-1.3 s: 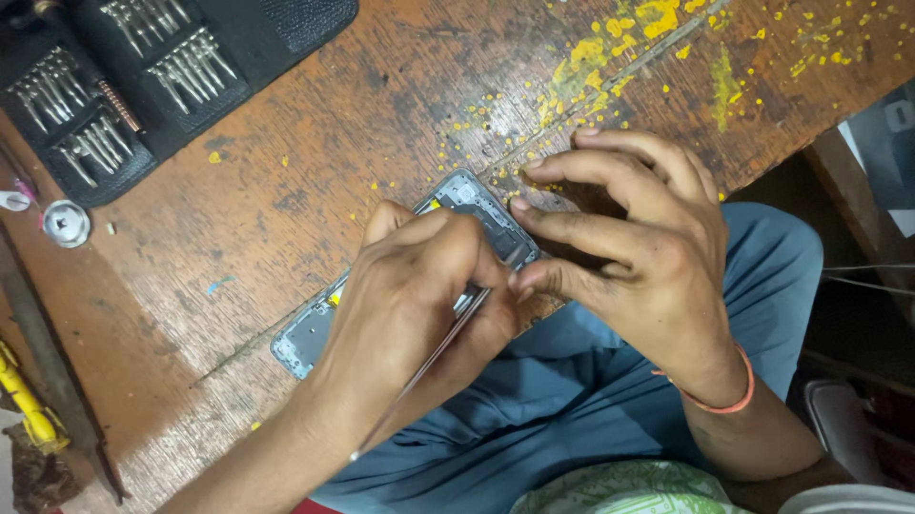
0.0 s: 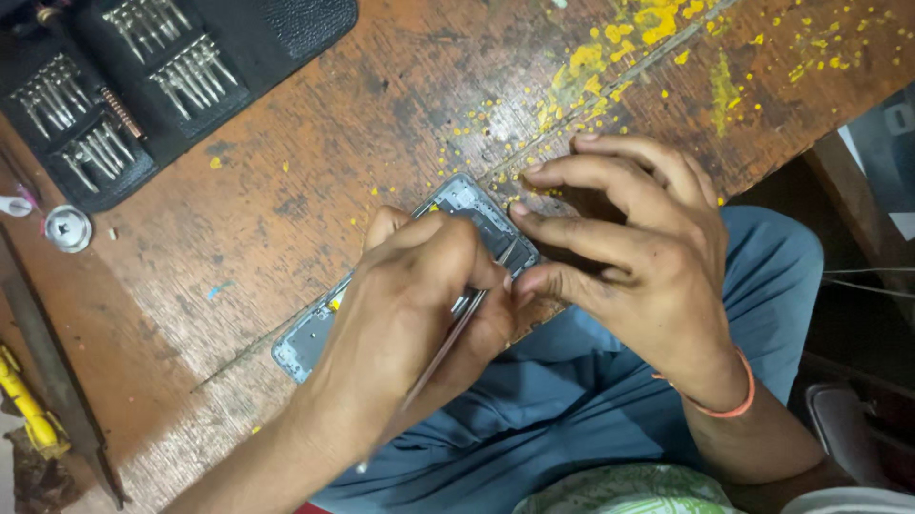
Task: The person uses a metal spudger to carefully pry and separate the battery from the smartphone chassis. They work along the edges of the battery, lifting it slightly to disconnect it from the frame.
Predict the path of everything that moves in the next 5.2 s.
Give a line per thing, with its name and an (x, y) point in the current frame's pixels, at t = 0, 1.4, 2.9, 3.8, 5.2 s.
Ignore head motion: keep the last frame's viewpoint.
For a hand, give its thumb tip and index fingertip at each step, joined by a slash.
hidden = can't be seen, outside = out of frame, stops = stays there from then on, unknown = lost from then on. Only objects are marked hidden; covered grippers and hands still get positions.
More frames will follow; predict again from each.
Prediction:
smartphone with exposed battery: (406, 281) (406, 281) (406, 281) (406, 210) (384, 233)
thin metal tweezer-like pry tool: (436, 357) (513, 470) (369, 378) (370, 392) (345, 414)
left hand: (499, 307)/(479, 289) (544, 461)/(524, 454) (372, 307)/(354, 324) (379, 302)/(351, 317) (356, 329)/(323, 333)
right hand: (519, 292)/(521, 216) (576, 404)/(586, 381) (495, 313)/(467, 267) (475, 275)/(448, 151) (467, 297)/(441, 170)

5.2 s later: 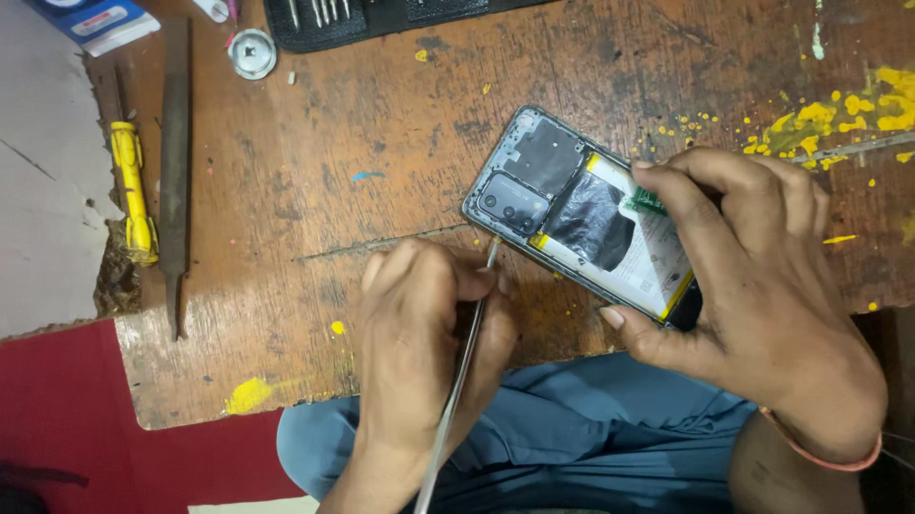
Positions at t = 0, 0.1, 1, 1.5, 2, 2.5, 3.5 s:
thin metal tweezer-like pry tool: (460, 377) (462, 379) (463, 382) (463, 367) (502, 397) stops
left hand: (497, 297)/(477, 287) (498, 301)/(477, 292) (498, 302)/(475, 288) (494, 294)/(479, 289) (540, 325)/(523, 317) (545, 331)/(535, 326) (545, 329)/(530, 314)

